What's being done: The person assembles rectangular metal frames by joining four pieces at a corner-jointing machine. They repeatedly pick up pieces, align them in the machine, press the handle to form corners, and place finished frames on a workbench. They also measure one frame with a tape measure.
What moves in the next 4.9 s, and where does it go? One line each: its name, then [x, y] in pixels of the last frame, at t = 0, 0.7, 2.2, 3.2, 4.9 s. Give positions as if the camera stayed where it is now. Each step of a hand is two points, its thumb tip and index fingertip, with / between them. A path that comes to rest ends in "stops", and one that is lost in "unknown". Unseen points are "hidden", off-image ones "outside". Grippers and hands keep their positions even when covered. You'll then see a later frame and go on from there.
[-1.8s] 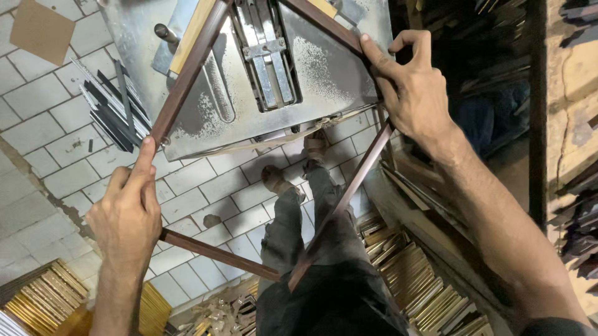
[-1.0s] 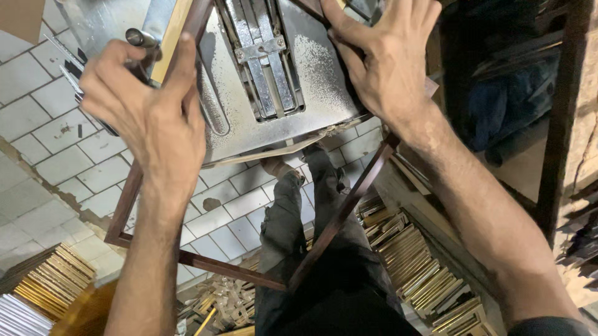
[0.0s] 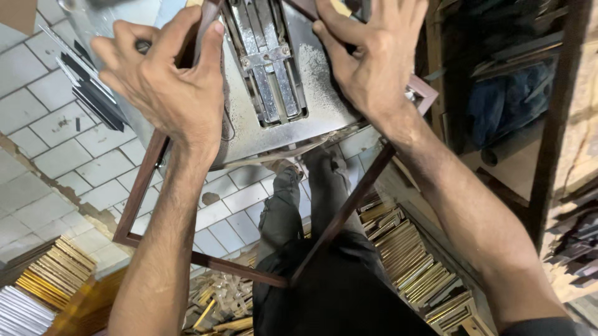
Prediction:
brown rectangular frame: [274, 131] [268, 149] [244, 139] [264, 170] [273, 138]
left hand: [222, 35]/[197, 14] [230, 45]/[203, 33] [244, 254]/[248, 245] [279, 22]/[259, 20] [213, 42]/[197, 30]
right hand: [320, 31]/[325, 2] [319, 40]/[319, 14] [193, 95]/[161, 67] [347, 226]/[349, 228] [328, 27]/[331, 17]

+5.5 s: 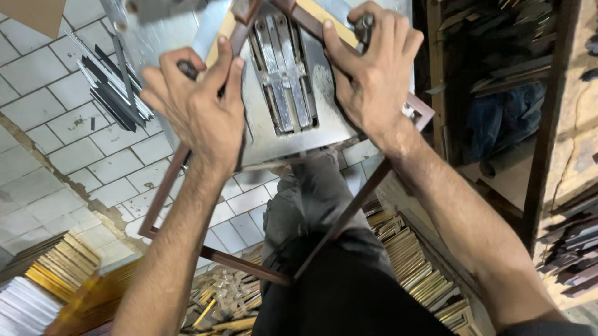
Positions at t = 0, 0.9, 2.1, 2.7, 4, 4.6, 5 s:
brown rectangular frame: [283, 149] [254, 151] [537, 73] outside outside outside [534, 122]
orange tape measure: hidden outside [575, 224] outside [585, 246] outside outside
left hand: [238, 68]/[226, 50] [171, 144]/[165, 153] [501, 80]/[495, 47] outside [596, 220]/[588, 204] [568, 104]/[568, 117] [499, 68]/[476, 72]
right hand: [343, 57]/[330, 30] [392, 107]/[398, 73] [549, 233]/outside outside [584, 253]/outside [590, 259]/outside outside

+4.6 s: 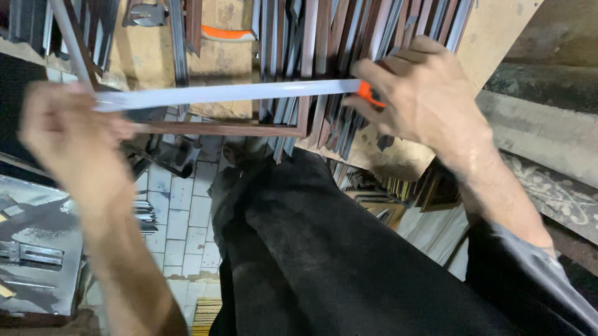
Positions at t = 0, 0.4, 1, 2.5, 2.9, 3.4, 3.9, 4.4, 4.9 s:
brown rectangular frame: [182, 23] [191, 44] [187, 49] [179, 47] [175, 44] [173, 42] stops
left hand: [78, 95]/[94, 101] [73, 85]/[81, 95] [72, 97]/[83, 98] [67, 88]/[65, 89] [68, 90]/[50, 83] [65, 91]/[47, 84] stops
right hand: [354, 102]/[368, 78] [370, 91]/[368, 83] [366, 100]/[365, 93] [358, 100]/[359, 98] [355, 101]/[355, 95] [356, 101]/[354, 94] [352, 100]/[354, 93] stops

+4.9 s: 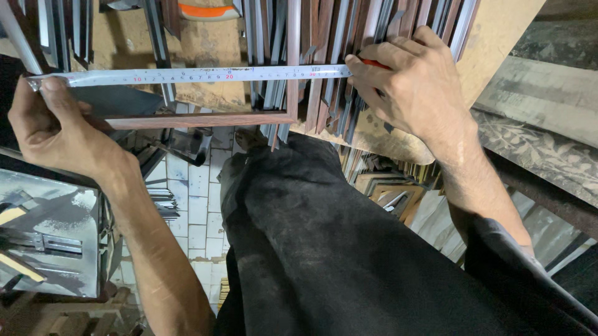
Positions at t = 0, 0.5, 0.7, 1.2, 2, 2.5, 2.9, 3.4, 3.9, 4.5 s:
brown rectangular frame: [162, 22] [164, 20] [183, 3] outside outside outside outside outside outside outside
orange tape measure: [377, 71] [377, 72] [380, 84] [356, 122] [308, 124] [340, 146] [348, 149] [348, 147] [375, 172] [358, 122]
left hand: [59, 84]/[44, 79] [55, 81]/[41, 74] [59, 77]/[98, 81] [167, 114]/[195, 121] [199, 102]/[224, 119] [200, 108]/[231, 122] [200, 108]/[228, 122] [200, 105]/[227, 116] [174, 101]/[203, 115] outside
right hand: [358, 78]/[359, 65] [355, 80]/[356, 70] [356, 83]/[355, 66] [336, 104]/[347, 88] [297, 105]/[308, 93] [324, 136]/[343, 127] [335, 138]/[346, 130] [333, 136]/[344, 128] [358, 148]/[373, 136] [366, 72]/[390, 57]

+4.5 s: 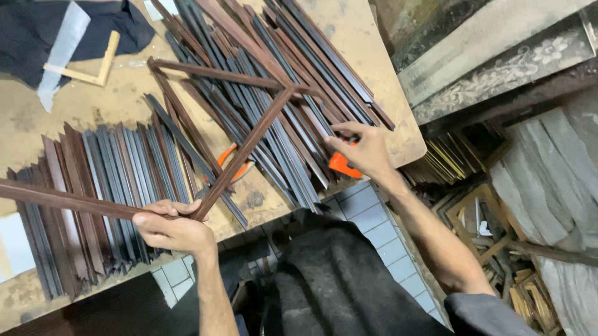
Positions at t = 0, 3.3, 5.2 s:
orange tape measure: [346, 164] [304, 105] [304, 105]
left hand: [132, 218]/[163, 210] [154, 92]/[140, 80] [261, 289]/[259, 273]
right hand: [328, 140]/[334, 125] outside [305, 139]/[282, 133]

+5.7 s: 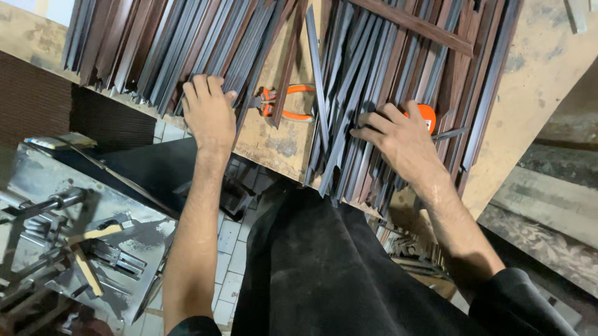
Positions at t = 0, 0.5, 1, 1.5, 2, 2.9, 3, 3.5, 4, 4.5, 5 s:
short brown frame strip: hidden [176, 93] [141, 230] [158, 278] [166, 260] [188, 213] [194, 200] [204, 189] [203, 195] [217, 196] [195, 242]
long dark frame strip: hidden hidden hidden hidden hidden [443, 93] [367, 107] [187, 156] [205, 150] [222, 157] [181, 182]
left hand: [234, 96]/[220, 85] [190, 139]/[184, 124] [173, 245]/[166, 241] [161, 261]/[154, 259] [151, 218]/[156, 221] [198, 223]/[205, 207] [198, 210]/[208, 196] [203, 204]/[221, 190] [202, 207]/[228, 186] [223, 200]/[231, 188] [204, 241]/[207, 228]
right hand: [377, 138]/[357, 131] [375, 134]/[352, 129] [397, 98]/[364, 85] [444, 143]/[444, 123] [443, 158]/[465, 147] [419, 156]/[408, 150] [353, 183]/[344, 173] [276, 227]/[259, 211] [278, 216]/[263, 203] [262, 236]/[247, 221] [233, 246]/[203, 247]

